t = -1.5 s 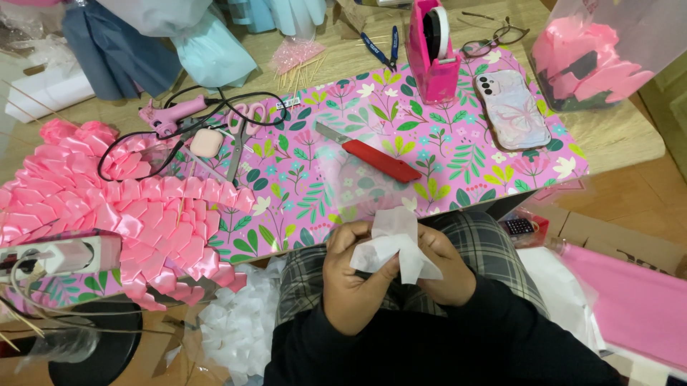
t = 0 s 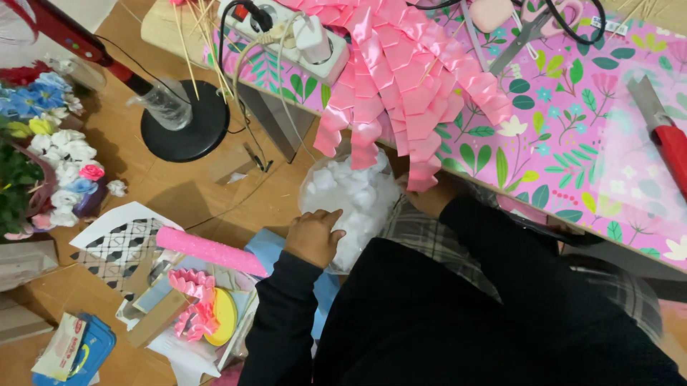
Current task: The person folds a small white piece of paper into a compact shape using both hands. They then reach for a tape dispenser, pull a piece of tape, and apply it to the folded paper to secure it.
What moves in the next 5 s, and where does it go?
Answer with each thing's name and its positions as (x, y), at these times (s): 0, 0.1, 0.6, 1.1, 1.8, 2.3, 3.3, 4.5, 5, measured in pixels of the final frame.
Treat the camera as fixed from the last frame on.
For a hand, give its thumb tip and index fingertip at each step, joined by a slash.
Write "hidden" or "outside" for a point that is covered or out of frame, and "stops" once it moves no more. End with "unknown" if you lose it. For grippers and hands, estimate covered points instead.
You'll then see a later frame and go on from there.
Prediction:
translucent white paper sheet: hidden hidden hidden hidden hidden (587, 182) (587, 182) (629, 191) (610, 208)
red utility knife: (668, 139) (668, 139) (668, 139) (668, 139) (668, 139) (668, 139) outside outside outside
left hand: (343, 231)/(341, 212) (347, 236)/(346, 217) (358, 236)/(354, 216) (348, 228)/(340, 209) (429, 295)/(429, 281) (595, 322)/(606, 290) (605, 222)/(621, 186) (620, 231)/(651, 200) (622, 215)/(637, 213)
right hand: (403, 182)/(404, 176) (402, 184)/(402, 177) (391, 181)/(385, 168) (375, 229)/(366, 205) (486, 289)/(477, 276) (580, 258)/(623, 208) outside (681, 247)/outside (639, 265)/(671, 210)

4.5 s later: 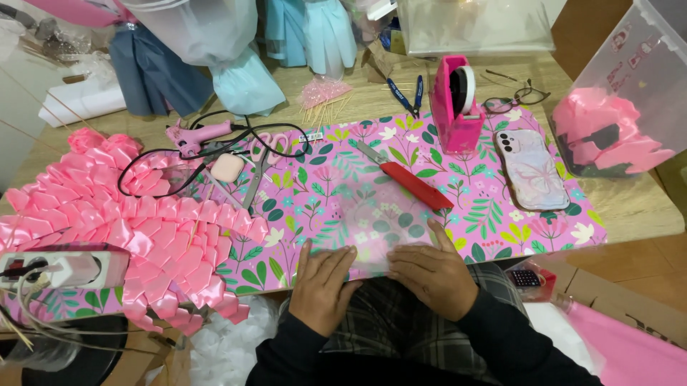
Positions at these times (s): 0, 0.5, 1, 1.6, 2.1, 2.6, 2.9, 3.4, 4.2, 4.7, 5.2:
translucent white paper sheet: (378, 234) (376, 251) (367, 236) (363, 235) (362, 233) (359, 230) (364, 234) (361, 236) (367, 232) (370, 234) (363, 259)
left hand: (361, 280)/(355, 251) (351, 269)/(354, 264) (337, 248)/(326, 230) (343, 244)/(341, 229) (345, 245)/(341, 232) (348, 251)/(341, 234) (354, 257)/(337, 236) (347, 265)/(327, 247) (345, 260)/(328, 240) (345, 271)/(339, 242) (352, 280)/(333, 252)
right hand: (390, 274)/(388, 265) (381, 300)/(371, 251) (381, 237)/(383, 207) (367, 225)/(366, 203) (368, 222)/(373, 197) (336, 320)/(347, 242) (361, 301)/(380, 231) (352, 294)/(369, 234) (349, 276)/(365, 259) (357, 261)/(362, 254) (372, 270)/(367, 266)

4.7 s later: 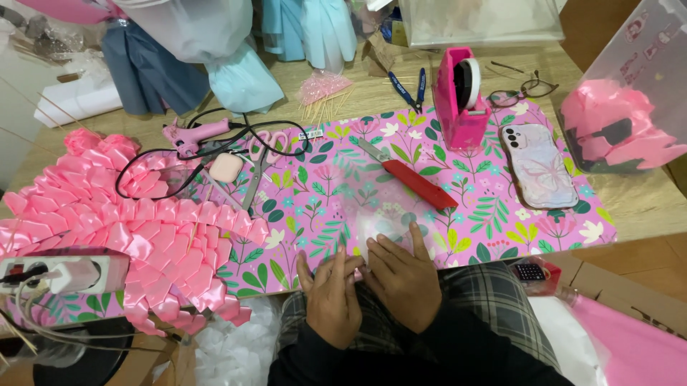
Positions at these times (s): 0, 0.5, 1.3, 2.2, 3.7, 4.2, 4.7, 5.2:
translucent white paper sheet: (374, 234) (368, 261) (363, 322) (381, 348) (413, 286) (392, 283) (392, 279) (403, 283)
left hand: (349, 275)/(342, 246) (356, 284)/(337, 255) (354, 296)/(330, 256) (369, 318)/(356, 255) (390, 305)/(388, 305) (381, 301)/(380, 310) (380, 305)/(380, 307) (416, 329)/(371, 277)
right hand: (361, 265)/(367, 257) (377, 275)/(372, 271) (396, 370)/(387, 354) (405, 366)/(407, 357) (420, 295)/(449, 264) (407, 306)/(424, 249) (405, 298)/(408, 292) (419, 293)/(412, 273)

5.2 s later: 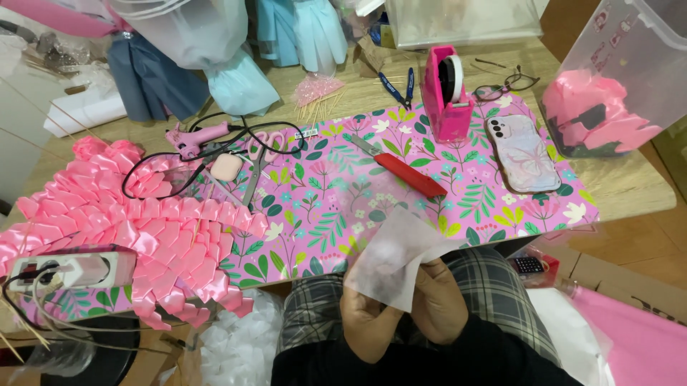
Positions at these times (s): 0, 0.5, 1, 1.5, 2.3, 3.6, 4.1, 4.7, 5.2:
translucent white paper sheet: (395, 257) (392, 257) (386, 249) (386, 256) (398, 257) (375, 290) (377, 287) (403, 274) (397, 274)
left hand: (407, 297)/(365, 253) (376, 280)/(371, 268) (380, 269)/(377, 258) (372, 274)/(375, 266) (361, 273)/(358, 255) (378, 291)/(340, 266) (386, 295)/(341, 268) (386, 289)/(370, 257) (391, 289)/(394, 283)
right hand: (410, 266)/(404, 249) (410, 272)/(401, 274) (399, 258)/(397, 256) (393, 266)/(402, 255) (406, 262)/(416, 257) (393, 294)/(398, 284) (394, 288)/(394, 283) (405, 292)/(411, 297) (404, 300)/(404, 293)

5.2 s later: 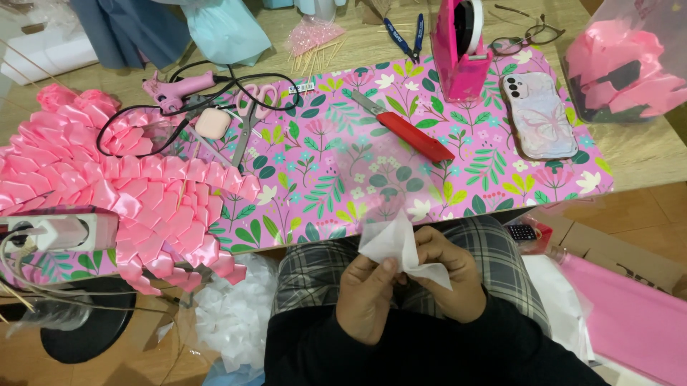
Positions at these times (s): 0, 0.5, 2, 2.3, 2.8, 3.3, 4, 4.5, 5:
translucent white paper sheet: (399, 247) (389, 255) (389, 238) (384, 249) (382, 255) (378, 260) (376, 262) (381, 255) (386, 274)
left hand: (392, 261)/(395, 254) (398, 269)/(383, 255) (396, 261)/(392, 250) (402, 265)/(388, 264) (390, 259)/(378, 274) (399, 262)/(389, 267) (397, 268)/(387, 263) (401, 266)/(396, 261) (406, 283)/(402, 261)
right hand: (407, 275)/(408, 267) (407, 264)/(406, 257) (407, 258)/(406, 254) (406, 259)/(404, 254) (401, 260)/(402, 256) (404, 262)/(400, 253) (400, 268)/(398, 257) (403, 260)/(412, 268) (405, 270)/(405, 272)

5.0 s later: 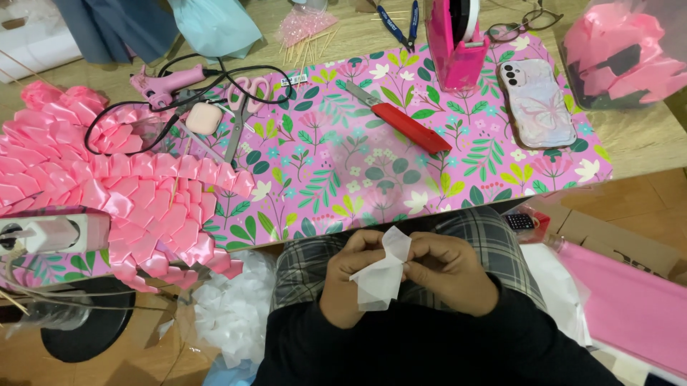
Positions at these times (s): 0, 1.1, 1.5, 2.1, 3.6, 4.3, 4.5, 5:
translucent white paper sheet: (383, 270) (363, 260) (368, 261) (370, 282) (371, 249) (354, 260) (338, 261) (322, 255)
left hand: (403, 279)/(399, 257) (393, 260)/(381, 255) (396, 263)/(386, 253) (401, 281)/(401, 274) (397, 246)/(394, 236) (384, 252)/(377, 251) (371, 247)/(364, 249) (355, 242)/(347, 242)
right hand: (402, 267)/(402, 268) (390, 260)/(393, 250) (398, 261)/(399, 253) (402, 267)/(399, 265) (402, 250)/(410, 240) (397, 233)/(392, 221) (448, 86)/(448, 71) (472, 30)/(479, 46)

